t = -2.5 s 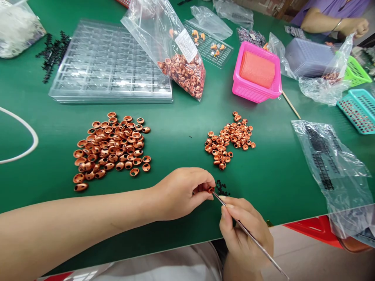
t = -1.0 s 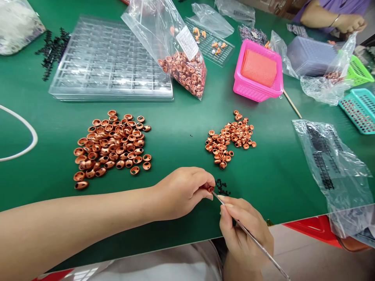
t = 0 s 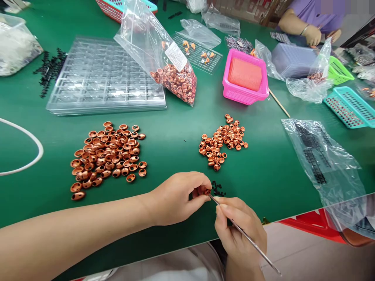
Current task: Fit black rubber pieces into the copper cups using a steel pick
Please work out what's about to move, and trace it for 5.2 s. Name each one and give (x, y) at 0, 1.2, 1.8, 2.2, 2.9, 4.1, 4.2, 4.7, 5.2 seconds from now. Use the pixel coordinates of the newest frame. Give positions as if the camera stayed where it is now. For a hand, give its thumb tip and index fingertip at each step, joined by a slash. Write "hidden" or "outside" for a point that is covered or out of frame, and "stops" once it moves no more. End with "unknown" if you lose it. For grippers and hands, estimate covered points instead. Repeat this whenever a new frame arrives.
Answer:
steel pick: (245, 235) (249, 233) (248, 232) (246, 233) (244, 234) (252, 233) (251, 232) (258, 236) (261, 253)
copper cup: (207, 192) (207, 191) (207, 191) (206, 192) (204, 194) (208, 192) (208, 192) (208, 192) (210, 199)
left hand: (207, 196)/(208, 195) (208, 197)/(214, 192) (208, 195)/(213, 192) (209, 193)/(210, 195) (205, 193)/(207, 199) (209, 197)/(213, 193) (209, 196)/(214, 193) (208, 197)/(213, 193) (211, 206)/(214, 203)
right hand: (220, 210)/(221, 209) (222, 210)/(225, 209) (221, 210)/(223, 208) (220, 212)/(222, 209) (221, 214)/(219, 211) (223, 211)/(227, 210) (224, 211)/(227, 209) (231, 214)/(237, 215) (243, 231)/(233, 217)

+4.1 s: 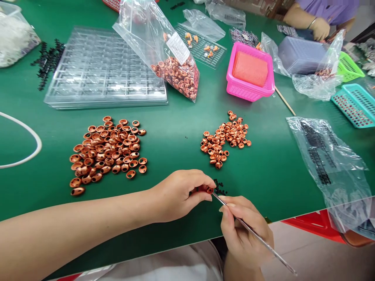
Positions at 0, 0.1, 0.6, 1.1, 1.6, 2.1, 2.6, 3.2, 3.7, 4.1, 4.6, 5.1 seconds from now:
steel pick: (254, 233) (254, 232) (262, 238) (265, 255) (226, 235) (225, 236) (220, 226) (230, 222) (248, 218) (263, 214) (282, 209) (281, 209)
copper cup: (210, 190) (210, 190) (210, 190) (211, 198) (209, 204) (209, 206) (207, 203) hidden hidden hidden hidden (147, 169)
left hand: (210, 196)/(215, 191) (210, 194)/(216, 191) (209, 195)/(215, 192) (213, 205)/(216, 201) (211, 207)/(215, 209) (210, 208)/(214, 213) (207, 208)/(210, 210) (166, 168)/(178, 160) (206, 147)/(212, 138) (209, 163)/(221, 159) (199, 175)/(206, 163) (207, 175)/(207, 171)
right hand: (225, 210)/(229, 210) (225, 210)/(229, 209) (233, 213)/(240, 215) (246, 232)/(235, 217) (219, 217)/(208, 208) (214, 221)/(206, 212) (214, 211)/(210, 216) (222, 205)/(221, 208) (218, 201)/(222, 201) unknown

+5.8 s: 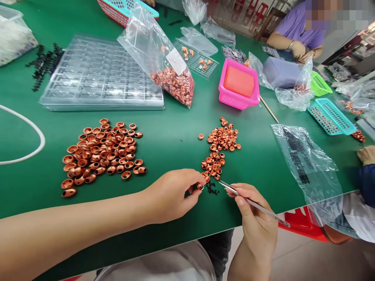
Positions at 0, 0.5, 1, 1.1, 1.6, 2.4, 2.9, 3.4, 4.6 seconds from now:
steel pick: (254, 204) (250, 207) (249, 207) (250, 208) (248, 208) (250, 210) (246, 214) (252, 216) (235, 219)
left hand: (198, 190)/(204, 190) (199, 188)/(207, 186) (200, 190)/(205, 189) (201, 190)/(204, 189) (200, 191)/(204, 190) (199, 190)/(205, 190) (199, 191)/(203, 191) (198, 191)/(202, 191) (200, 193)/(211, 185)
right hand: (239, 198)/(238, 194) (233, 203)/(235, 199) (230, 202)/(232, 199) (232, 202)/(233, 199) (230, 202)/(231, 199) (232, 203)/(235, 200) (229, 206)/(232, 203) (232, 207)/(235, 204) (217, 208)/(217, 203)

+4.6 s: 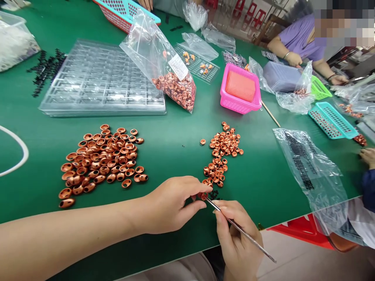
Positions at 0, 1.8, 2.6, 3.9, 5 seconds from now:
steel pick: (241, 229) (259, 240) (238, 237) (239, 240) (238, 242)
left hand: (204, 202)/(214, 193) (202, 202)/(204, 201) (202, 199)/(205, 198) (204, 199)/(206, 198) (204, 199)/(202, 205)
right hand: (221, 217)/(222, 212) (232, 219)/(235, 218) (219, 217)/(219, 217) (218, 219)/(219, 218) (218, 222)/(218, 219)

